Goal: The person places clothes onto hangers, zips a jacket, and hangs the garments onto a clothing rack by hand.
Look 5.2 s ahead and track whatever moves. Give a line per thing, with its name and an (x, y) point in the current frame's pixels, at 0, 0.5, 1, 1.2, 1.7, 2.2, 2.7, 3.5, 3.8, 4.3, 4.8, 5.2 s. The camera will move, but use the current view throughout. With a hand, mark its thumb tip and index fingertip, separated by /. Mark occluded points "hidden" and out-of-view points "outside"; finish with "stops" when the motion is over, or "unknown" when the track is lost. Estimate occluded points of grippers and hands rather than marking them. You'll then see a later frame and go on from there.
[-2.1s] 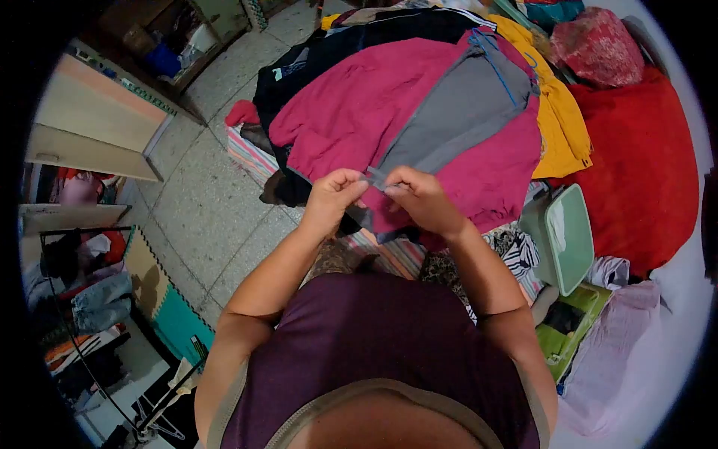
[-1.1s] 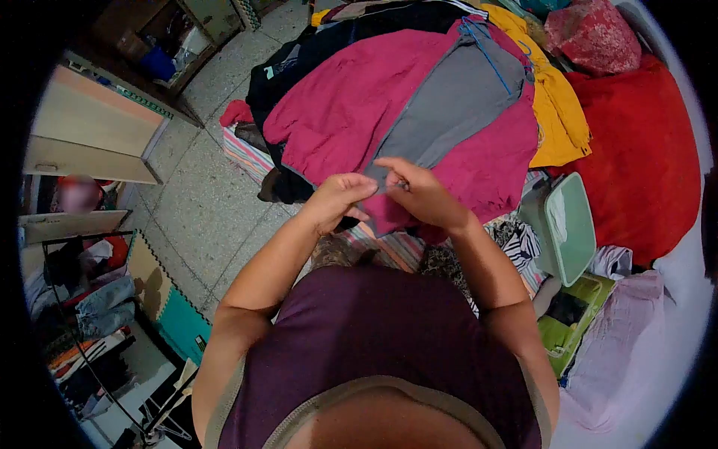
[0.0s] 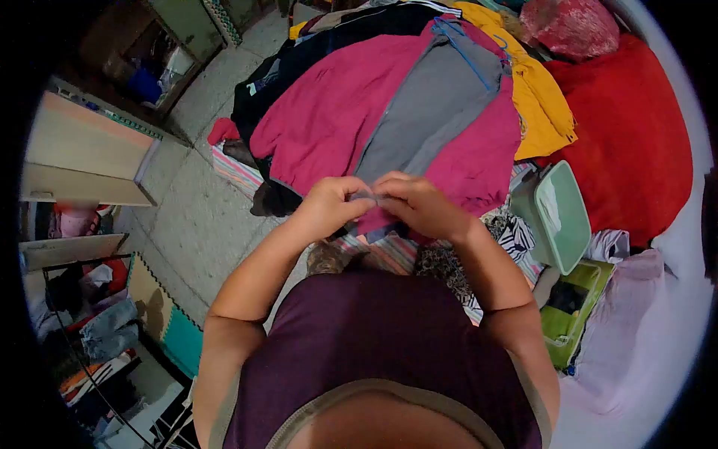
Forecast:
pink jacket with gray lining: (390, 121) (397, 120) (398, 121) (398, 123) (392, 124) (383, 128) (378, 129) (358, 131) (369, 130) (379, 124) (399, 122) (404, 125)
left hand: (371, 205)/(371, 202) (381, 211)/(373, 209) (378, 204)/(375, 204) (377, 202)/(375, 202) (373, 206)/(366, 205) (363, 207)/(356, 214) (355, 198)/(357, 204) (312, 210)/(313, 206) (325, 205)/(322, 202) (341, 220)/(342, 219) (347, 180)/(350, 176) (361, 182)/(361, 172)
right hand: (384, 205)/(377, 195) (392, 206)/(390, 200) (393, 206)/(390, 199) (392, 205)/(389, 198) (382, 201)/(379, 196) (370, 203)/(368, 200) (369, 198)/(372, 176) (371, 204)/(372, 201) (365, 200)/(366, 197) (363, 194)/(364, 195) (373, 198)/(372, 196) (378, 199)/(380, 199)

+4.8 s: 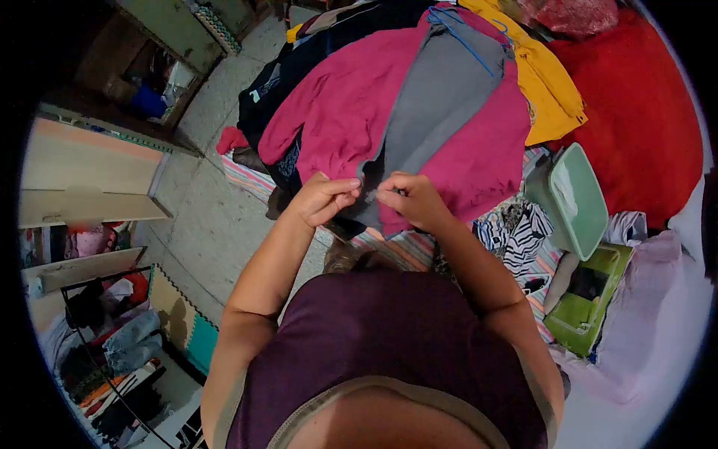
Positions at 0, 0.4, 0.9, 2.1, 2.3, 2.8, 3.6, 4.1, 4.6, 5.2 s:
left hand: (354, 181)/(358, 177) (369, 183)/(369, 172) (381, 183)/(376, 165) (388, 177)/(387, 185) (388, 178)/(384, 190) (378, 182)/(378, 188) (373, 192)/(364, 205) (372, 188)/(370, 201) (372, 205)/(361, 216) (347, 207)/(337, 216)
right hand: (382, 197)/(381, 195) (387, 198)/(389, 197) (394, 198)/(396, 198) (401, 185)/(400, 188) (396, 185)/(396, 189) (389, 194)/(392, 192) (384, 203)/(385, 206) (385, 190)/(385, 196) (378, 197)/(373, 203) (362, 198)/(366, 196)

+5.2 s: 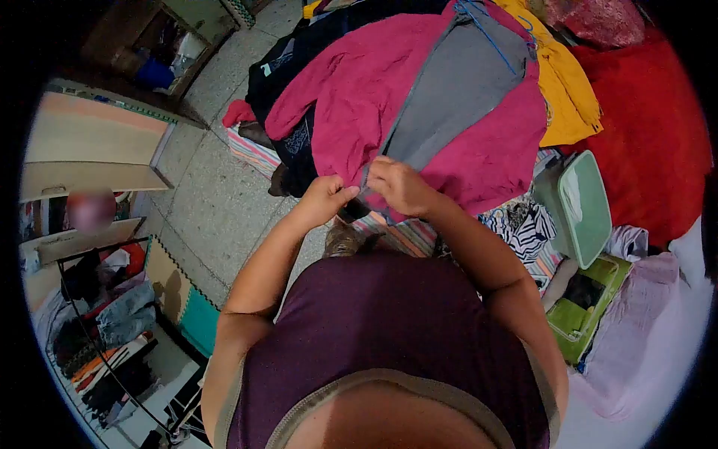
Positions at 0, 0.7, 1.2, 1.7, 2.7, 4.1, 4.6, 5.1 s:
pink jacket with gray lining: (412, 112) (417, 109) (418, 106) (426, 95) (445, 80) (451, 64) (443, 76) (446, 64)
left hand: (355, 191)/(344, 199) (333, 200)/(331, 208) (319, 206)/(316, 213) (307, 190)/(308, 191) (484, 42)/(494, 39) (495, 34)/(484, 35) (453, 25)/(449, 19) outside
right hand: (372, 184)/(377, 181) (406, 125)/(411, 126) (471, 63)/(475, 63) (508, 49)/(512, 51) (495, 47)/(500, 50) (487, 49)/(493, 47) (520, 53)/(523, 47) (530, 54)/(525, 50)

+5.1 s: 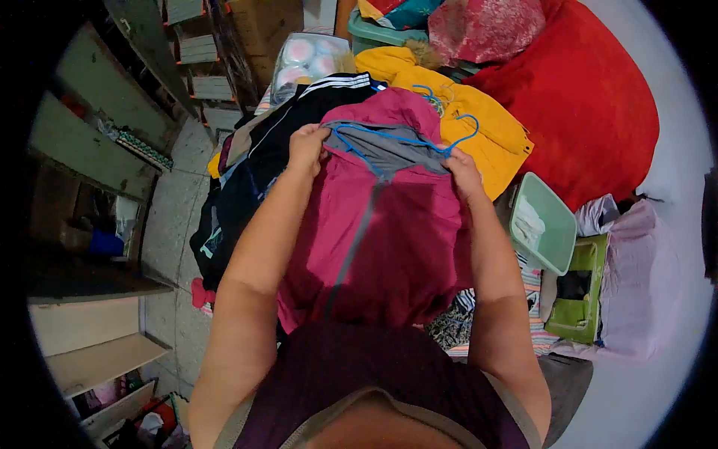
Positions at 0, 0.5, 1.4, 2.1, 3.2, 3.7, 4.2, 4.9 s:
pink jacket with gray lining: (365, 222) (363, 228) (365, 230) (354, 231) (354, 242) stops
blue hanger: (395, 143) (407, 146) (410, 145) (380, 134) (377, 164) stops
left hand: (329, 129)/(328, 129) (323, 140)/(319, 137) (362, 143)/(362, 133) (363, 258)/(371, 251) (362, 273)/(370, 270) stops
right hand: (442, 156)/(435, 150) (461, 150)/(452, 156) (406, 149)/(421, 151) (370, 142)/(382, 135) (378, 217)/(382, 211) (379, 222)/(380, 218) (387, 192)/(390, 194) (383, 168)/(386, 159)

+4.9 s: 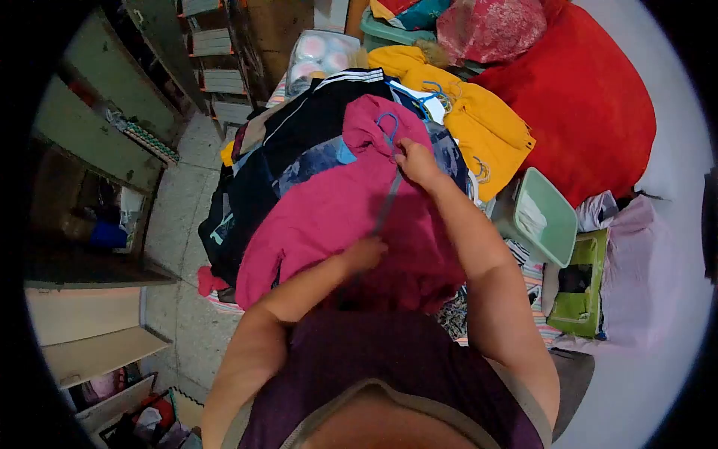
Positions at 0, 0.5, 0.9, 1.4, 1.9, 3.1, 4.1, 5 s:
pink jacket with gray lining: (368, 220) (355, 258) (366, 368) outside outside outside outside outside
blue hanger: (392, 141) (395, 171) (368, 327) outside outside outside hidden hidden
left hand: (379, 257)/(382, 254) (330, 248)/(330, 238) (331, 346)/(321, 331) outside outside outside unknown
right hand: (398, 154)/(401, 147) (394, 176)/(408, 181) (368, 340)/(380, 327) outside outside outside unknown

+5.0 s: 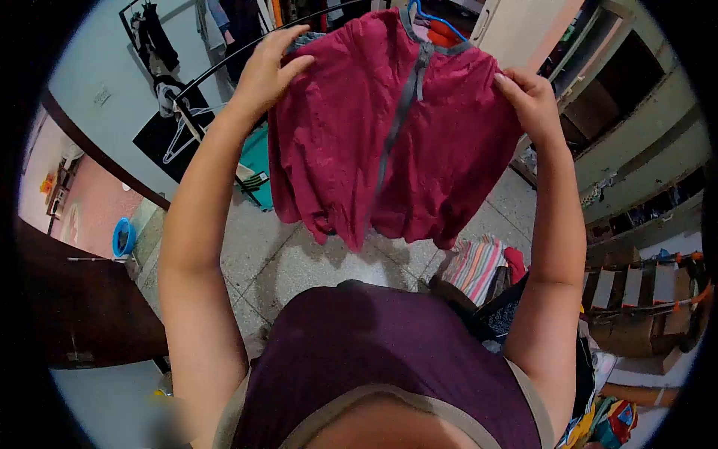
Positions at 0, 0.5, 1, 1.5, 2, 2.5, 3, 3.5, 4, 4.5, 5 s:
pink jacket with gray lining: (389, 130) (413, 66) (388, 122) (357, 152) (346, 124) (410, 111) (416, 99) (428, 101) (425, 143) (415, 194) (392, 201)
blue hanger: (424, 20) (423, 12) (422, 1) outside outside outside hidden hidden outside (458, 89) (417, 104)
left hand: (305, 56)/(303, 30) (336, 163)/(337, 164) (333, 15)/(335, 5) (311, 24)/(312, 14) (341, 245)/(344, 234) (315, 162)/(322, 155) (314, 163)/(323, 156) (316, 194)/(325, 197) (317, 192)/(318, 190) (380, 125)/(389, 85) (349, 119)/(351, 109)
right hand: (497, 79)/(495, 84) (557, 26)/(545, 32) (508, 86)/(504, 97) outside/(419, 13) unknown

